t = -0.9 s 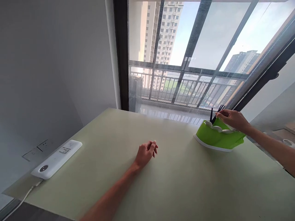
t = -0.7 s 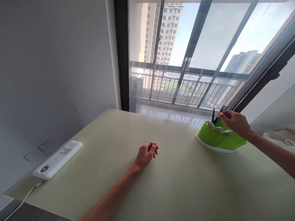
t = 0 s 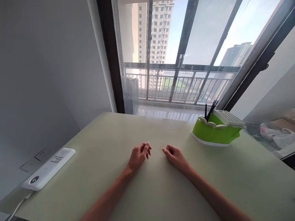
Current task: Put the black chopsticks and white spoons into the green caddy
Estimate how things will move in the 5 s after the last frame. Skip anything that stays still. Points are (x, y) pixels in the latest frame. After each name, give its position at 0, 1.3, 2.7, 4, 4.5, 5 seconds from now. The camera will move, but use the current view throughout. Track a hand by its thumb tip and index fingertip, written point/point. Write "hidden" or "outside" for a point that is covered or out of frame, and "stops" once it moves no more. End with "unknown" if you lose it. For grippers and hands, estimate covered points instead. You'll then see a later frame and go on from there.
left hand: (150, 143)/(151, 151) (151, 142)/(151, 150) (150, 143)/(150, 150) (146, 139)/(146, 146) stops
right hand: (162, 149)/(169, 155) (164, 149)/(171, 155) (164, 150)/(170, 155) (167, 149)/(173, 155) (186, 141)/(191, 148) (221, 138)/(233, 136)

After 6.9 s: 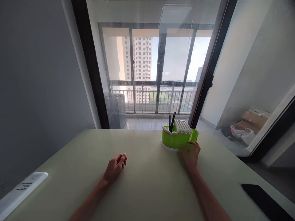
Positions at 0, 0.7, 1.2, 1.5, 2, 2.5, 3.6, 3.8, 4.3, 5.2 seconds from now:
green utensil caddy: hidden hidden (162, 140) (156, 142) (151, 145) (146, 147) (148, 152) stops
left hand: (127, 154)/(127, 162) (126, 155)/(127, 162) (127, 156)/(128, 163) (126, 156)/(128, 163) (127, 156)/(128, 163) (127, 156)/(128, 163) (126, 156)/(127, 163) (127, 155)/(128, 163) (127, 155)/(127, 163) (129, 124)/(129, 127)

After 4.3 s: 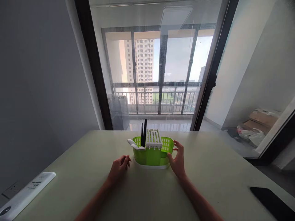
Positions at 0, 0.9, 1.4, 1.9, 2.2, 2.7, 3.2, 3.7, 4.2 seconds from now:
bunch of black chopsticks: (144, 135) (144, 135) (146, 133) (147, 132) (146, 130) (137, 122) (116, 146) (92, 173) (90, 175)
left hand: (130, 156)/(131, 163) (132, 125)/(132, 128) (149, 127)/(148, 128) (149, 126)/(147, 128) (148, 123)/(146, 125) (130, 108)/(130, 110) unknown
right hand: (169, 151)/(174, 142) (179, 148)/(174, 147) (178, 147)/(173, 147) stops

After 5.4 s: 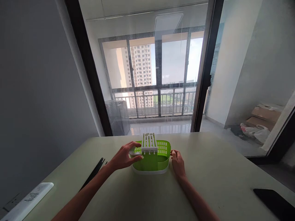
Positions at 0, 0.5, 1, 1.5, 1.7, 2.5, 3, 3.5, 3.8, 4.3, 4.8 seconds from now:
green utensil caddy: (150, 157) (150, 157) (150, 157) (150, 157) (150, 157) (150, 157) (150, 157) (149, 155) (145, 149) (119, 141) (113, 141)
white spoons: (134, 153) (138, 154) (126, 144) (106, 168) (104, 175) (104, 182) (105, 177) stops
left hand: (142, 156)/(142, 147) (144, 157)/(144, 156) (123, 131)/(122, 137) (115, 152)/(108, 159) (116, 160)/(106, 166) (118, 162)/(113, 166) (124, 154)/(121, 152) (166, 161)/(165, 144) (151, 149)/(152, 142) (118, 136)/(119, 134) (119, 143)/(121, 139)

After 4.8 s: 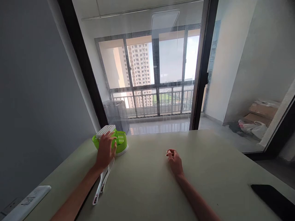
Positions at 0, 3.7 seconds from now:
left hand: (117, 143)/(119, 139) (103, 178)/(104, 172)

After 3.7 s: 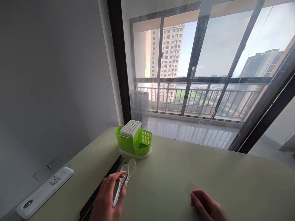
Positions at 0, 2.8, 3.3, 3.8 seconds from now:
bunch of black chopsticks: (103, 184) hidden (170, 204) (170, 211)

